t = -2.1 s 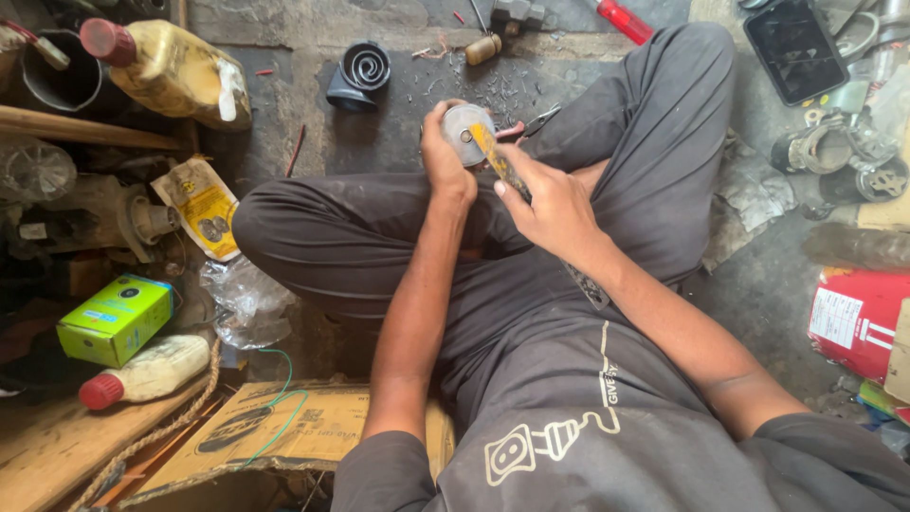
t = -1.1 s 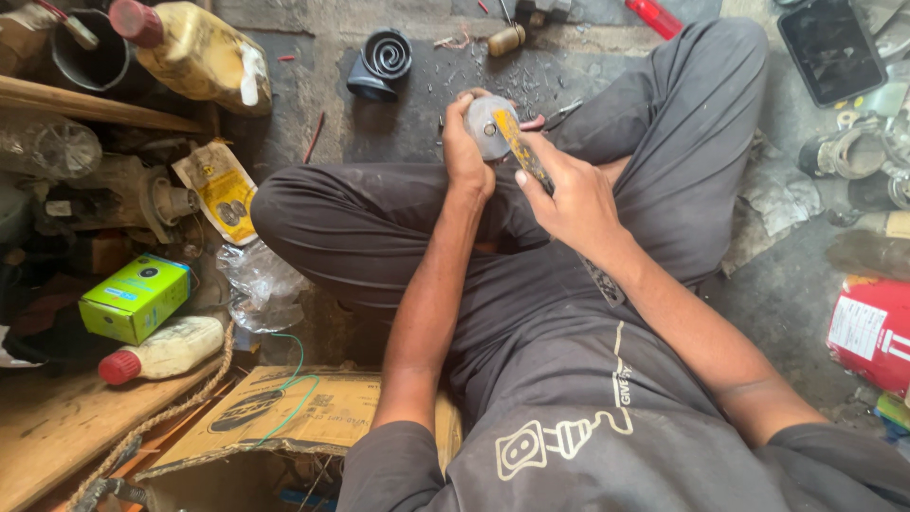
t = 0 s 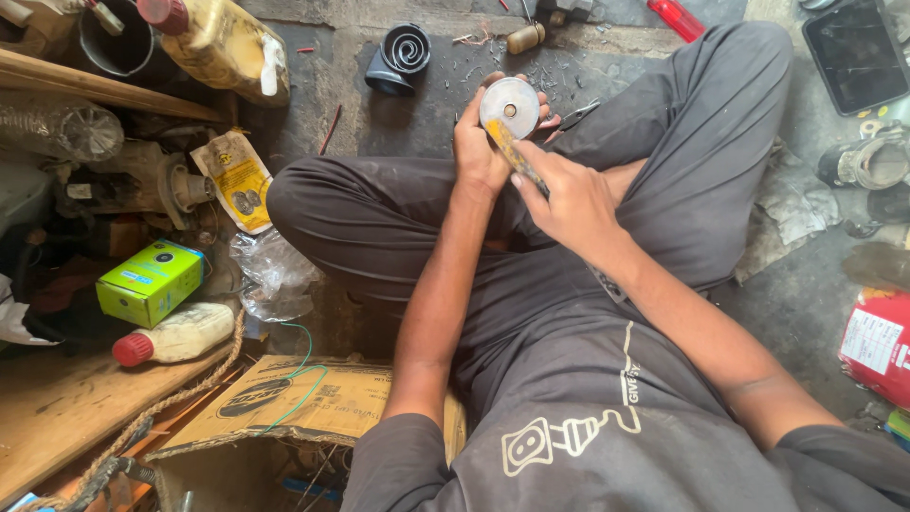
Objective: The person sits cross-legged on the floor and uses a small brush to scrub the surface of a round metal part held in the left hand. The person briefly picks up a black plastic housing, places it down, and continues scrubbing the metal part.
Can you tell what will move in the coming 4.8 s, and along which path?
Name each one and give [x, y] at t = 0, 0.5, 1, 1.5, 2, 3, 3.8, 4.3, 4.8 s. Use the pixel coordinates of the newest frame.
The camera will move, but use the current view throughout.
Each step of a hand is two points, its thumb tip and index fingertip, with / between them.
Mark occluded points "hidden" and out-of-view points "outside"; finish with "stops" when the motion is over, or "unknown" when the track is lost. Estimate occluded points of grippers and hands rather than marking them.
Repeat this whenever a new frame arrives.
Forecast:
round silver metal part with center hole: [509, 110] [506, 110] [512, 112] [511, 111] [513, 115] [509, 109] [519, 117] [485, 114] [485, 113]
long flat metal blade with yellow tip: [522, 166] [527, 172] [522, 161] [523, 160] [530, 173] [530, 165] [534, 161] [512, 141] [501, 155]
left hand: [478, 90]/[501, 79] [473, 87]/[490, 81] [481, 88]/[501, 87] [481, 92]/[500, 90] [483, 93]/[499, 89] [477, 89]/[497, 82] [490, 93]/[507, 88] [471, 83]/[484, 94] [465, 83]/[485, 92]
right hand: [519, 184]/[519, 146] [522, 179]/[518, 140] [519, 175]/[516, 141] [523, 175]/[519, 141] [525, 177]/[521, 142] [525, 171]/[523, 136] [531, 170]/[521, 129] [499, 143]/[489, 107] [491, 148]/[477, 118]

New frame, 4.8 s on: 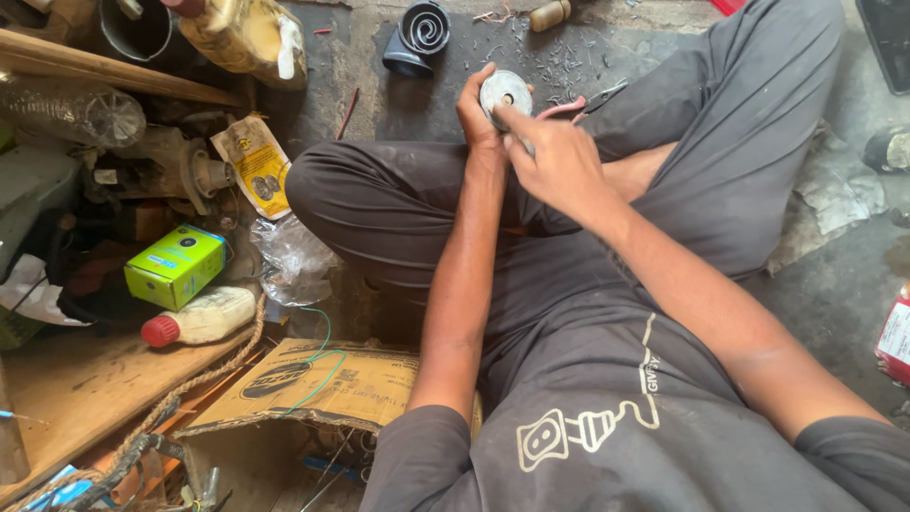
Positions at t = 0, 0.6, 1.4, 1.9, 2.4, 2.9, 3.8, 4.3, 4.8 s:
long flat metal blade with yellow tip: [523, 142] [523, 145] [521, 145] [520, 136] [523, 134] [522, 141] [528, 136] [535, 140] [534, 126]
left hand: [487, 66]/[507, 76] [488, 77]/[505, 81] [481, 89]/[492, 78] [480, 93]/[488, 86] [479, 90]/[488, 81] [480, 93]/[490, 84] [487, 97]/[498, 87] [483, 95]/[492, 83] [490, 97]/[504, 85]
right hand: [513, 135]/[498, 104] [511, 134]/[500, 103] [514, 138]/[501, 116] [513, 124]/[500, 102] [517, 132]/[503, 111] [516, 132]/[503, 107] [516, 134]/[505, 110] [522, 139]/[517, 107] [522, 132]/[516, 100]

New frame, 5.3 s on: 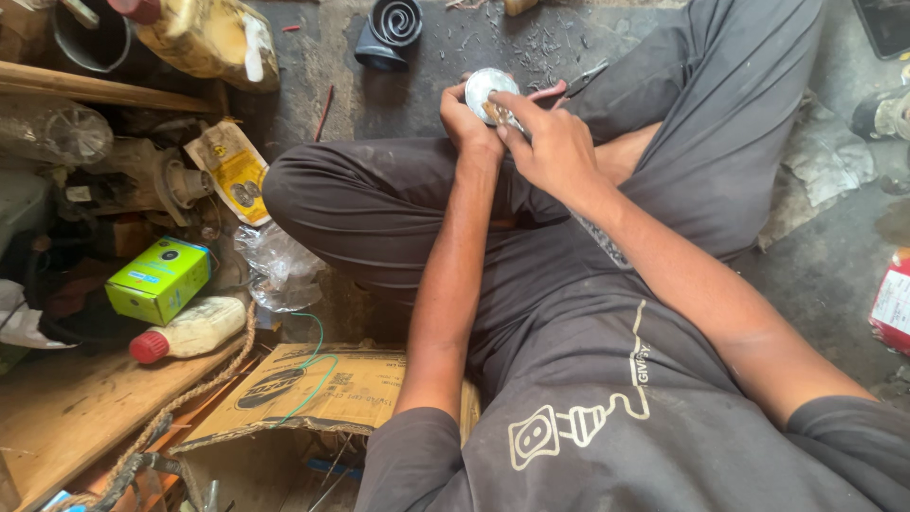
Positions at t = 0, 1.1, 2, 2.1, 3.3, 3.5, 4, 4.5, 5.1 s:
long flat metal blade with yellow tip: [513, 124] [507, 122] [510, 115] [502, 125] [503, 117] [509, 105] [501, 115] stops

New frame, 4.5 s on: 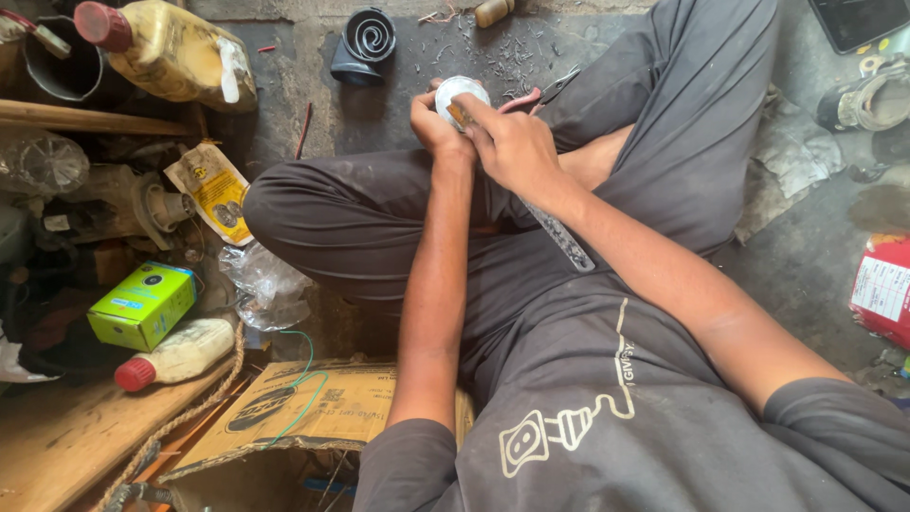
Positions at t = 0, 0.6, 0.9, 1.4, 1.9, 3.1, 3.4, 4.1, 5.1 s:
right hand: [471, 127]/[459, 94] [473, 124]/[459, 93] [474, 120]/[459, 89] [475, 127]/[461, 96] [476, 135]/[463, 104] [478, 135]/[473, 93] [481, 135]/[481, 102] [470, 132]/[463, 102] [471, 144]/[458, 115]

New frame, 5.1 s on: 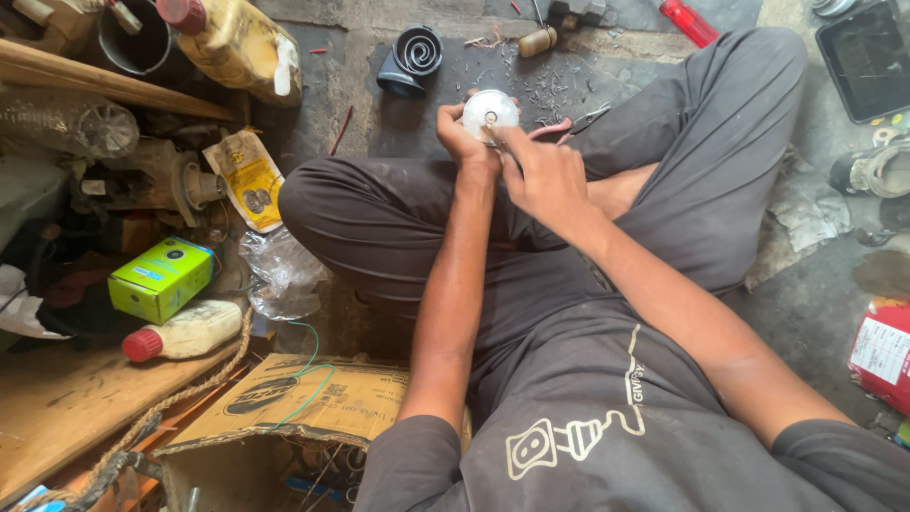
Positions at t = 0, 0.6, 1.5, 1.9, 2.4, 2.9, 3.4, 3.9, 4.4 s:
round silver metal part with center hole: [491, 117] [498, 123] [498, 122] [501, 125] [498, 122] [511, 130] [513, 136] [505, 134] [504, 121]
long flat metal blade with yellow tip: [505, 151] [510, 141] [510, 152] [510, 154] [507, 150] [511, 137] [519, 125] [516, 130] [508, 155]
left hand: [463, 110]/[482, 97] [469, 106]/[491, 95] [449, 101]/[487, 99] [450, 104]/[488, 102] [447, 102]/[488, 104] [463, 100]/[508, 102] [467, 98]/[521, 98] [449, 97]/[503, 102] [440, 94]/[495, 96]
right hand: [506, 155]/[498, 126] [508, 146]/[501, 119] [511, 155]/[503, 126] [512, 159]/[504, 130] [511, 157]/[504, 127] [510, 143]/[505, 112] [518, 135]/[513, 102] [519, 143]/[512, 109] [511, 159]/[503, 128]

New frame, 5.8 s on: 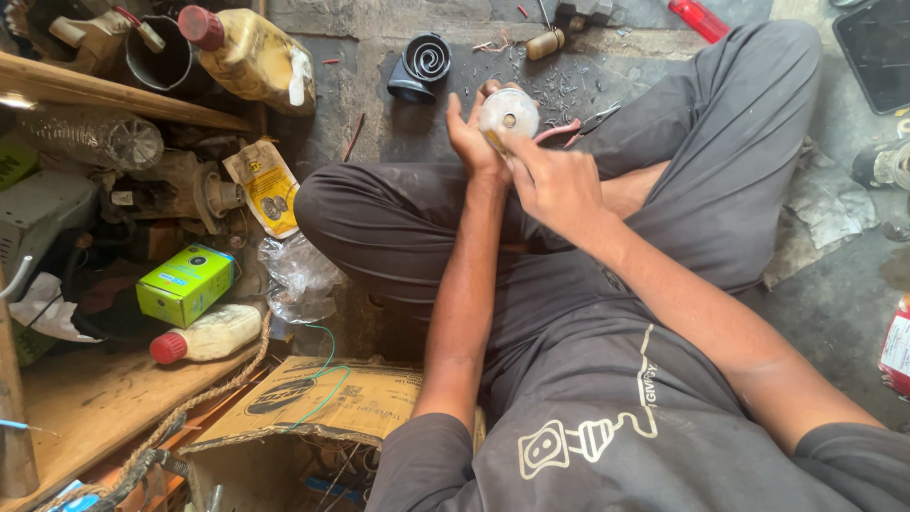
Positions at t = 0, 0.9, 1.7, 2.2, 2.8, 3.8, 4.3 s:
left hand: [451, 94]/[493, 91] [451, 100]/[488, 92] [465, 103]/[493, 91] [475, 114]/[488, 92] [471, 120]/[478, 100] [465, 115]/[468, 102] [464, 113]/[469, 103]

